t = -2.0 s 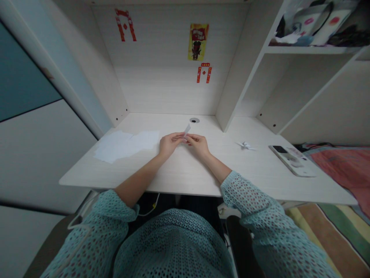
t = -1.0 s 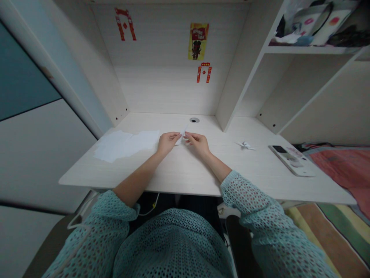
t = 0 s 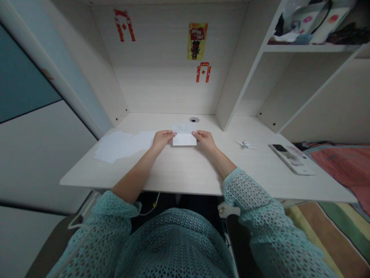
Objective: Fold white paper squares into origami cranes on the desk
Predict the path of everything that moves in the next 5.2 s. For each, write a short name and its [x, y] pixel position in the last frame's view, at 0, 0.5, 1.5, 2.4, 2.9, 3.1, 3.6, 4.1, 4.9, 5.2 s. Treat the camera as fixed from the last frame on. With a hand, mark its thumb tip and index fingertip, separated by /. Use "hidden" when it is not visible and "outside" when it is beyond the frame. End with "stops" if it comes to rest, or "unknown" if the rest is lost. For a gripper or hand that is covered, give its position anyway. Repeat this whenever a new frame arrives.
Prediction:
white origami paper square: [184, 134] [186, 133] [183, 133] [183, 137] [182, 138] [181, 139] [181, 141] [184, 135] [184, 137] [184, 138]
left hand: [178, 134]/[175, 134] [178, 136]/[182, 135] [178, 134]/[177, 126] [179, 133]/[179, 130] [179, 132]/[180, 131] [179, 133]/[181, 131] [180, 133]/[182, 132] [184, 138]/[184, 132] [186, 138]/[186, 137] [184, 137]/[185, 136]
right hand: [193, 133]/[192, 137] [196, 127]/[193, 130] [190, 139]/[189, 128] [188, 135]/[186, 134] [187, 136]/[185, 135] [186, 137]/[186, 136] [182, 140]/[185, 140] [185, 138]/[190, 130] [183, 140]/[184, 136] [182, 141]/[184, 136]

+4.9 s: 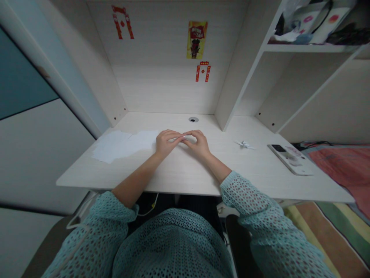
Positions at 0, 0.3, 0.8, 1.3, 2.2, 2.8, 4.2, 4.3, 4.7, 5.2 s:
left hand: [185, 138]/[185, 137] [183, 137]/[184, 136] [181, 135]/[182, 134] [181, 136]/[182, 135] [178, 131]/[179, 133] [186, 141]/[185, 141] [184, 138]/[183, 139] stops
right hand: [182, 140]/[183, 137] [181, 141]/[183, 136] [185, 136]/[183, 134] [185, 136]/[184, 135] [180, 141]/[179, 142] [184, 138]/[184, 137] stops

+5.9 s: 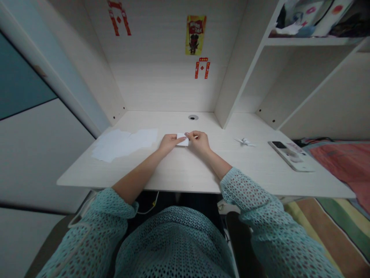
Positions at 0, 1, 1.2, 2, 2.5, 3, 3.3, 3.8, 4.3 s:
left hand: [186, 138]/[184, 141] [183, 136]/[182, 140] [183, 136]/[182, 141] [184, 137]/[183, 142] [186, 139]/[183, 145] [180, 132]/[180, 134] stops
right hand: [187, 133]/[188, 139] [191, 128]/[190, 135] [191, 128]/[192, 137] [188, 132]/[191, 139] [190, 130]/[190, 136] [185, 135]/[186, 139] [181, 139]/[184, 142] [184, 134]/[184, 135] [184, 134]/[183, 135]

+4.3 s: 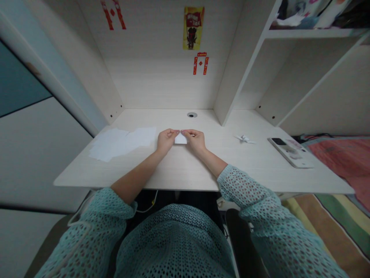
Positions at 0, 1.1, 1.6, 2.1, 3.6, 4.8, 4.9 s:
white origami paper square: [180, 137] [178, 126] [179, 128] [179, 127] [180, 133] [177, 128] [178, 129]
right hand: [182, 131]/[182, 133] [181, 132]/[180, 132] [180, 133]/[182, 136] [183, 132]/[183, 136] [183, 132]/[183, 124] [181, 135]/[185, 129] [181, 139]/[182, 130]

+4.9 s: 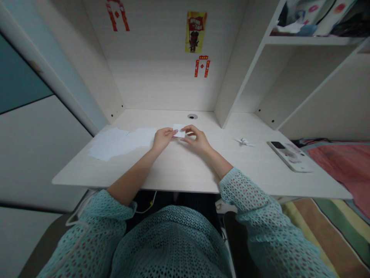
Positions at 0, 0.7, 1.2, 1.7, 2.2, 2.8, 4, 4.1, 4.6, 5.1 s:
left hand: [178, 131]/[177, 134] [180, 133]/[179, 132] [180, 133]/[179, 133] [180, 133]/[178, 128] [182, 132]/[180, 129] [180, 132]/[178, 131] [179, 131]/[176, 128] stops
right hand: [181, 140]/[183, 132] [182, 140]/[182, 133] [183, 140]/[181, 133] [185, 133]/[184, 135] [187, 130]/[186, 131] stops

